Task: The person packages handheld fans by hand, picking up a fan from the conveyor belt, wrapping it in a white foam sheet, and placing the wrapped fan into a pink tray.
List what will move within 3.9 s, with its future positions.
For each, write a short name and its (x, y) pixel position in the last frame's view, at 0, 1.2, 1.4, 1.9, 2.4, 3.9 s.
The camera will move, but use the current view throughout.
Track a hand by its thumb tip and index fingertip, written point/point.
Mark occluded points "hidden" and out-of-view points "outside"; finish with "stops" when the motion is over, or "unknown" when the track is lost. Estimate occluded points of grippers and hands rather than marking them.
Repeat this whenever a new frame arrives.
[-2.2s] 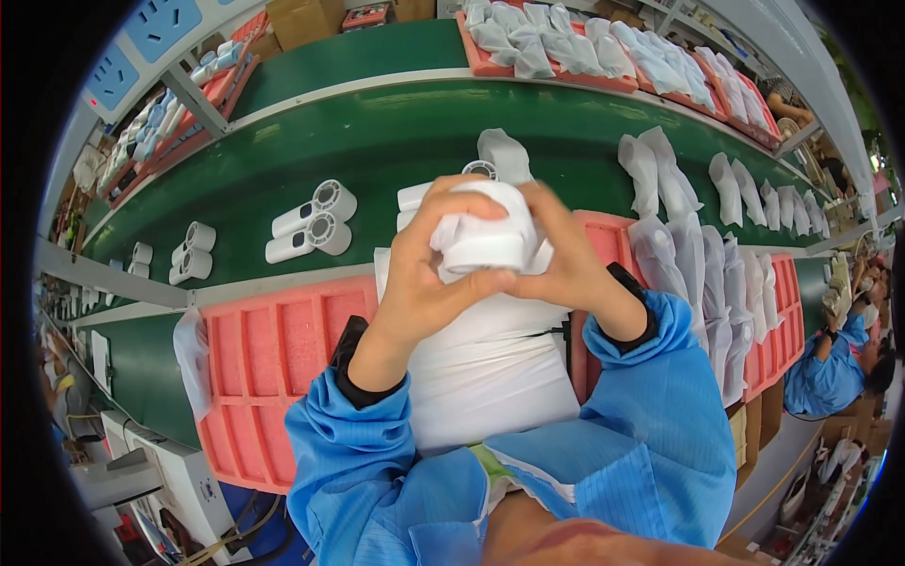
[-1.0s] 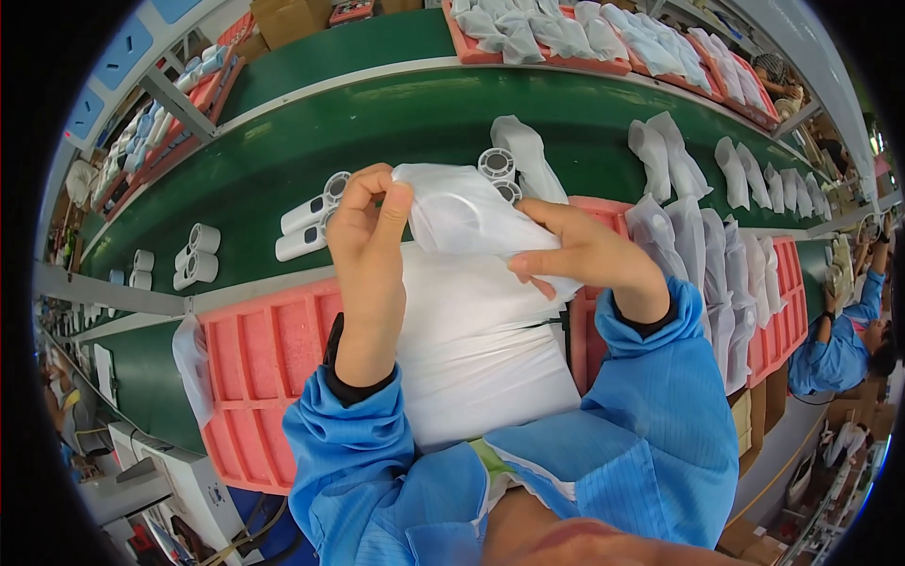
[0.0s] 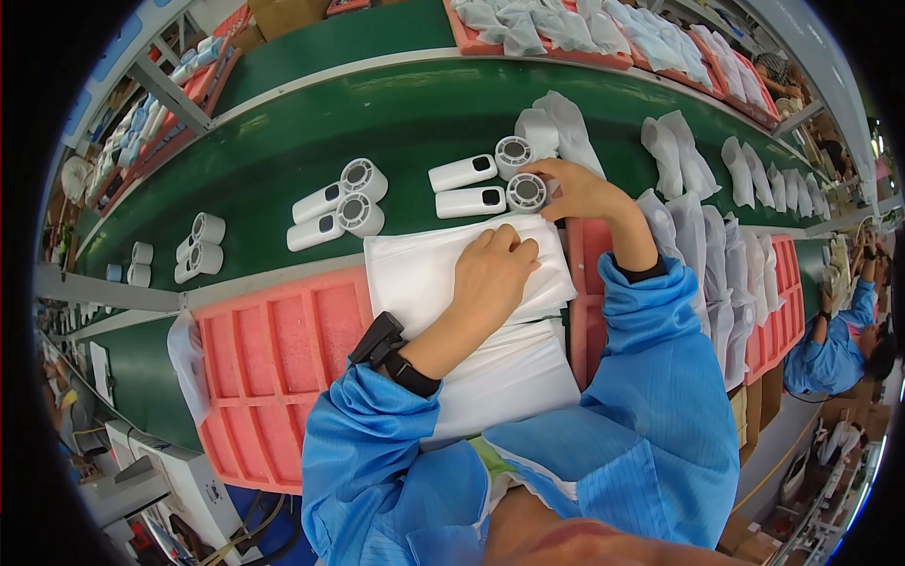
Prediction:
white handheld fan: (492, 198) (579, 203) (574, 199) (518, 235) (527, 204) (504, 153)
white foam sleeve: hidden (472, 163) (464, 173) (477, 180) (518, 198) (502, 149)
left hand: (533, 266)/(526, 260) (476, 206)/(470, 205) (474, 203)/(472, 204) (488, 223)/(477, 213) (511, 247)/(513, 188) (468, 193)/(456, 186)
right hand: (532, 214)/(519, 179) (579, 250)/(586, 169) (565, 233)/(574, 168) (500, 263)/(494, 182) (501, 241)/(521, 153) (507, 180)/(515, 169)

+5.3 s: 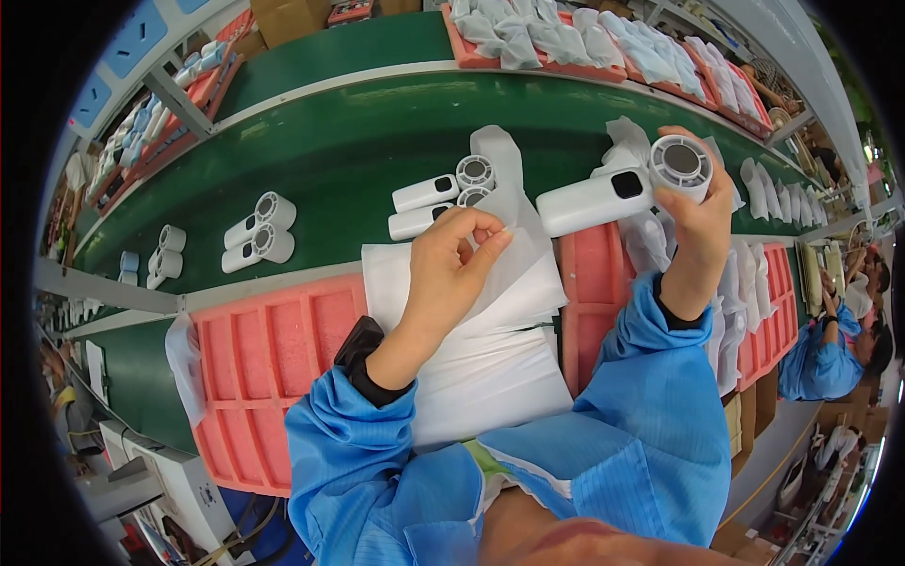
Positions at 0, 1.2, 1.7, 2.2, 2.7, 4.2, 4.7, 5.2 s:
white handheld fan: (626, 187) (514, 226) (523, 219) (481, 259) (484, 206) (600, 158) stops
white handheld fan: (444, 185) (444, 185) (444, 185) (444, 185) (444, 185) (523, 175) (601, 159) (511, 217)
white foam sleeve: (506, 248) (483, 219) (520, 219) (483, 239) (482, 203) (600, 158) stops
white foam sleeve: hidden hidden hidden hidden hidden hidden (505, 240) (466, 202)
left hand: (506, 240)/(497, 238) (520, 269)/(521, 256) (510, 269)/(514, 213) (485, 296)/(482, 215) (503, 250)/(480, 233) (530, 274)/(519, 266) (499, 234)/(488, 239) (443, 201)/(455, 205)
right hand: (654, 189)/(660, 135) (501, 248)/(493, 191) (494, 239)/(531, 178) (495, 286)/(491, 204) (505, 237)/(512, 194) (543, 176)/(545, 139) (619, 168)/(638, 118) (516, 242)/(516, 178)

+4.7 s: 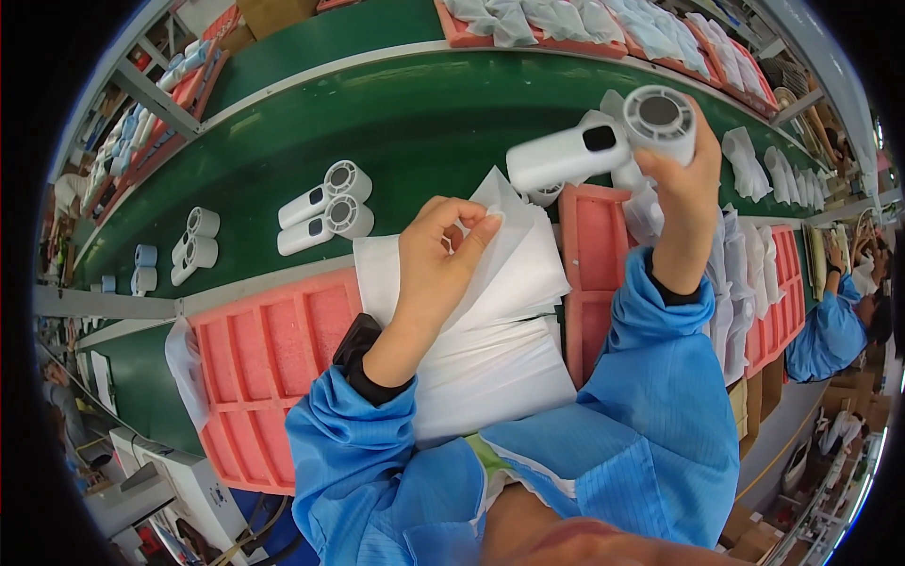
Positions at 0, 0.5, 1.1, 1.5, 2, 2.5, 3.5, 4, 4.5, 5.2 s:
white handheld fan: (604, 141) (492, 216) (479, 210) (427, 251) (427, 216) (457, 121) (497, 132) stops
white handheld fan: (542, 191) (542, 191) (542, 191) (542, 191) (542, 191) (542, 191) (565, 162) (574, 198) (480, 266) (430, 257)
white foam sleeve: (498, 233) (427, 212) (450, 205) (428, 218) (423, 216) (452, 118) (497, 132) stops
white foam sleeve: hidden hidden hidden hidden hidden hidden hidden (503, 228) (443, 224) (455, 223)
left hand: (495, 222)/(484, 227) (428, 193)/(442, 195) (501, 258)/(516, 234) (488, 237)/(465, 168) (477, 230)/(452, 215) (497, 228)/(481, 201) (525, 260)/(517, 249) (480, 216)/(477, 214) (472, 240)/(467, 230) (493, 246)/(452, 174)
right hand: (624, 150)/(643, 97) (512, 231)/(510, 163) (491, 223)/(486, 137) (480, 245)/(494, 150) (488, 217)/(495, 175) (460, 145)/(480, 123) (571, 156)/(583, 128) (570, 213)/(573, 143) (493, 268)/(465, 180) (495, 254)/(520, 167)

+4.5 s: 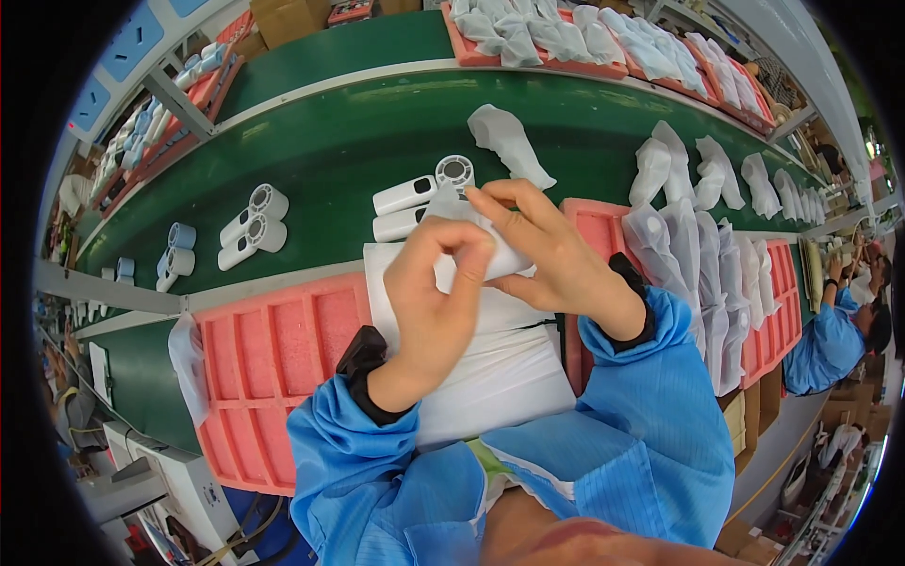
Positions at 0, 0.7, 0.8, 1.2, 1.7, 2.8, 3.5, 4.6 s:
white handheld fan: (495, 248) (459, 227) (476, 248) (468, 215) (572, 118) (662, 169) stops
white handheld fan: (406, 222) (406, 222) (406, 222) (406, 222) (406, 222) (594, 145) (528, 201) (485, 230)
white foam sleeve: (460, 219) (472, 215) (486, 226) (471, 209) (569, 113) (662, 169) stops
white foam sleeve: hidden hidden hidden hidden hidden (507, 244) (467, 198) (478, 223)
left hand: (479, 244)/(475, 234) (498, 250)/(462, 182) (502, 279)/(477, 205) (495, 241)/(472, 219) (511, 238)/(496, 221) (504, 236)/(494, 232) (439, 197)/(441, 191) (488, 239)/(487, 180)
right hand: (496, 274)/(474, 188) (499, 259)/(524, 178) (492, 275)/(488, 209) (490, 246)/(499, 202) (569, 158)/(584, 138) (613, 172)/(620, 119) (536, 243)/(537, 163) (499, 258)/(510, 177)

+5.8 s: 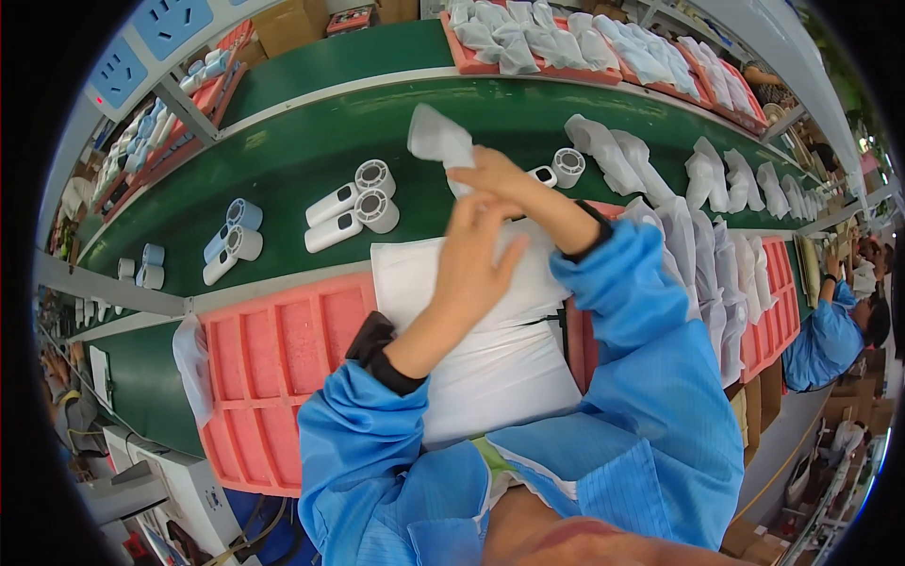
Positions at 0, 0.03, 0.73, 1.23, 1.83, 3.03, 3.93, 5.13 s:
white handheld fan: (448, 149) (455, 159) (471, 173) stops
white handheld fan: (550, 173) (550, 173) (551, 176) (532, 177) (544, 162) (518, 215) (501, 216) (553, 113)
white foam sleeve: (445, 144) (452, 155) (471, 173) stops
white foam sleeve: hidden hidden hidden hidden (516, 254) (460, 182) (497, 212) (550, 110)
left hand: (511, 231)/(500, 203) (519, 244)/(510, 216) (534, 270)/(525, 255) (519, 262)/(520, 257) (507, 242)/(500, 237) (463, 203)/(454, 202) (504, 247)/(509, 192) (511, 236)/(500, 222)
right hand: (445, 178)/(451, 169) (444, 184)/(455, 174) (564, 180)/(574, 152) (529, 178)/(550, 145) (554, 179)/(564, 145) (527, 258)/(511, 192) (499, 256)/(510, 177) (555, 156)/(568, 146)

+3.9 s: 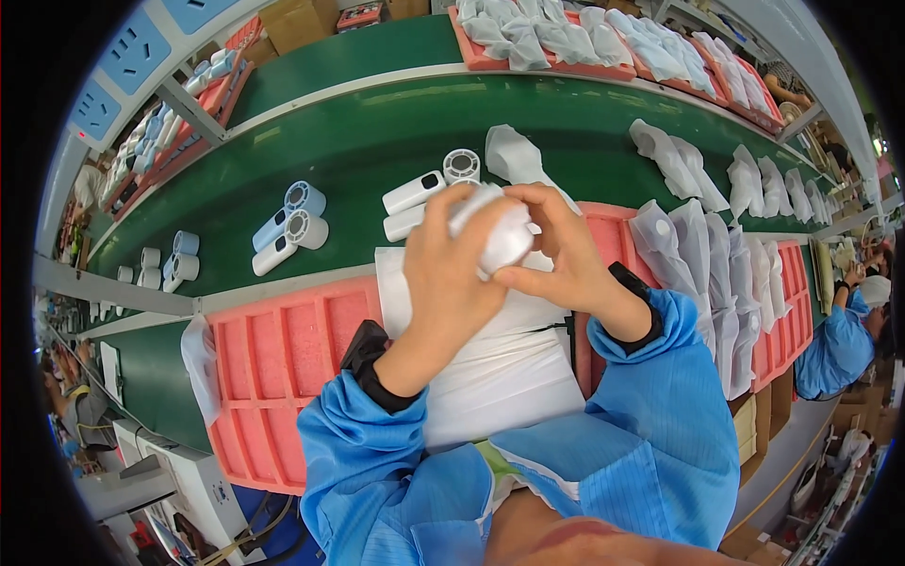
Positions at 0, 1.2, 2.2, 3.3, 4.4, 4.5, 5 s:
white handheld fan: (498, 233) (562, 112) (632, 155) stops
white handheld fan: (407, 222) (407, 222) (576, 153) (548, 203) (506, 210) (489, 233) (488, 200)
white foam sleeve: (495, 226) (559, 110) (632, 155) stops
white foam sleeve: hidden hidden (507, 256) (505, 235) (512, 205) (497, 226) (491, 198)
left hand: (509, 255)/(513, 198) (517, 241)/(506, 226) (505, 237)/(499, 236) (472, 218)/(478, 222) (510, 258)/(518, 205) (505, 255)/(509, 199) (486, 240)/(453, 205)
right hand: (504, 264)/(516, 182) (566, 156)/(579, 145) (603, 170)/(612, 120) (603, 236)/(615, 159) (508, 249)/(523, 175) (506, 269)/(517, 186) (513, 242)/(526, 191)

